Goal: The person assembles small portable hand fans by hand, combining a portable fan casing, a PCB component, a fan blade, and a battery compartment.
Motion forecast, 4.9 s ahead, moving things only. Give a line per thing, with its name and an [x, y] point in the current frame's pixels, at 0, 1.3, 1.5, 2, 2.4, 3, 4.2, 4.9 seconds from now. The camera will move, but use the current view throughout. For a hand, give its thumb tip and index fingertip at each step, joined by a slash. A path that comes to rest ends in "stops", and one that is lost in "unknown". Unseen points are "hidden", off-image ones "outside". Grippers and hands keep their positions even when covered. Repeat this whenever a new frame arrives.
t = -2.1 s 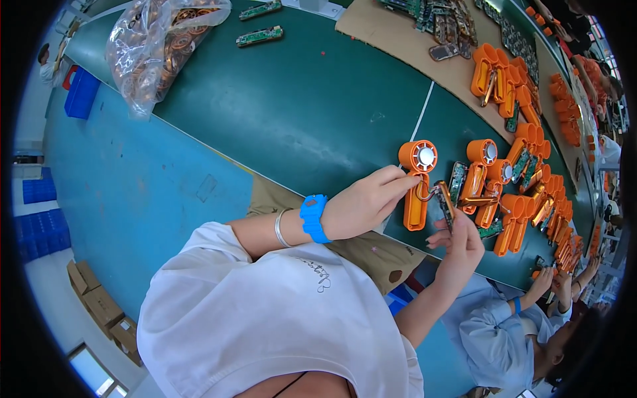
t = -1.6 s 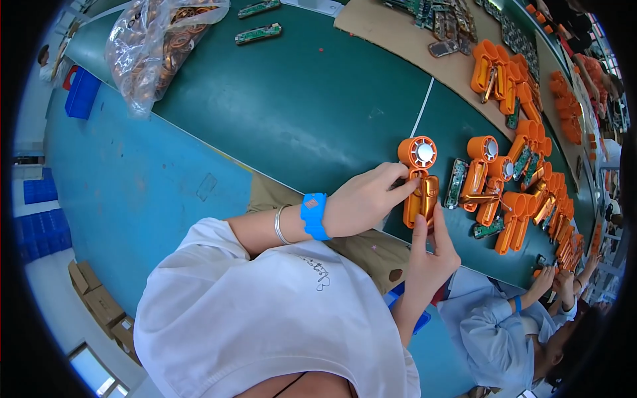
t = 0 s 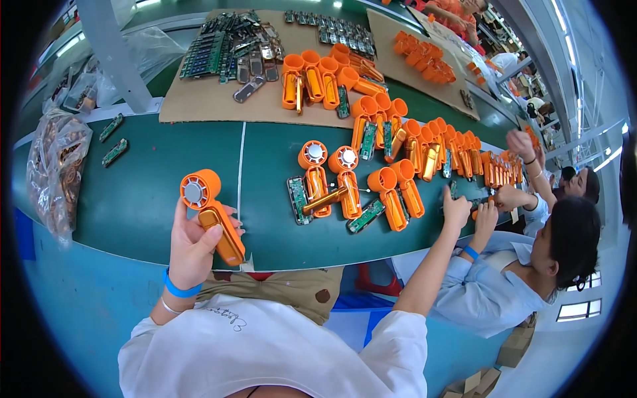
orange fan casing: [212, 213] [128, 223] [176, 227] [213, 247] [212, 251] [208, 252] [217, 245] [295, 258]
gold cover with circuit board: [221, 235] [139, 241] [193, 251] [233, 272] [232, 274] [229, 276] [234, 267] [278, 276]
green circuit board: [454, 189] [111, 134] stops
left hand: [218, 228]/[202, 187] [130, 246]/[136, 206] [178, 258]/[179, 209] [211, 269]/[207, 210] [208, 276]/[210, 214] [203, 278]/[203, 212] [211, 263]/[219, 216] [266, 289]/[264, 248]
right hand: [453, 189]/[460, 202] [164, 258]/[169, 215] [209, 269]/[220, 232] [239, 296]/[255, 254] [239, 302]/[255, 254] [241, 303]/[254, 252] [242, 281]/[256, 253] [315, 282]/[295, 236]

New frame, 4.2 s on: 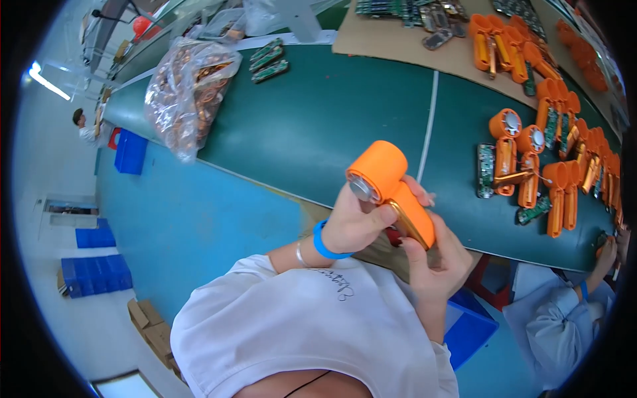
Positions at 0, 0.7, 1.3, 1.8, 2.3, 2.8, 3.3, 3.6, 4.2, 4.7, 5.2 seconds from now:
orange fan casing: [394, 192] [477, 230] [475, 210] [333, 107] [330, 113] stops
gold cover with circuit board: [406, 223] [452, 246] [451, 226] [328, 124] [324, 131] stops
gold cover with circuit board: [486, 170] [486, 170] [486, 170] [486, 170] [486, 170] [467, 160] [399, 167] [400, 181] [404, 189] stops
orange fan casing: [506, 150] [506, 150] [506, 150] [506, 150] [506, 150] [494, 152] [440, 160] stops
gold cover with circuit board: [513, 178] [513, 178] [513, 178] [513, 178] [509, 177] [506, 182] [502, 200] [497, 212] [498, 204] [499, 197] [499, 197]
orange fan casing: [530, 164] [530, 164] [530, 164] [530, 164] [530, 164] [530, 164] [513, 170] stops
left hand: [393, 211]/[405, 161] [428, 257]/[445, 210] [432, 245]/[448, 194] [338, 136]/[322, 112] [465, 177]/[464, 139] [470, 163]/[468, 140] [408, 166]/[419, 143] [405, 165]/[419, 150] [408, 181]/[421, 160] [409, 183]/[422, 160] [410, 185]/[421, 152]
right hand: [403, 240]/[428, 214] [489, 263]/[480, 206] [465, 223]/[469, 193] [506, 197]/[521, 196] [505, 182]/[505, 192] [510, 182]/[506, 189] [509, 202]/[505, 209] [500, 211]/[507, 207] [447, 168]/[449, 159] [432, 168]/[432, 158] [432, 174]/[432, 167]

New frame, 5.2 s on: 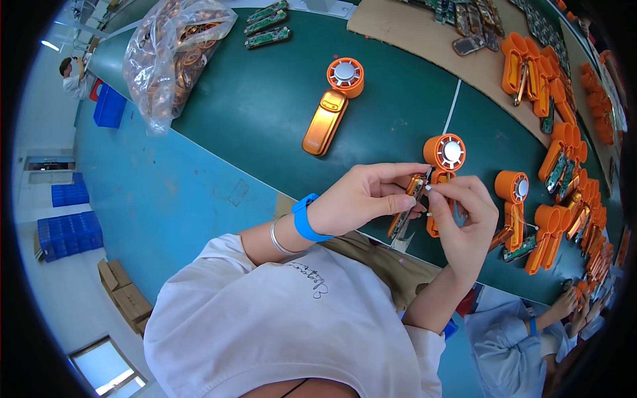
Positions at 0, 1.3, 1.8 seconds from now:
right hand: [435, 196]/[438, 188] [433, 199]/[433, 193] [448, 204]/[455, 183]

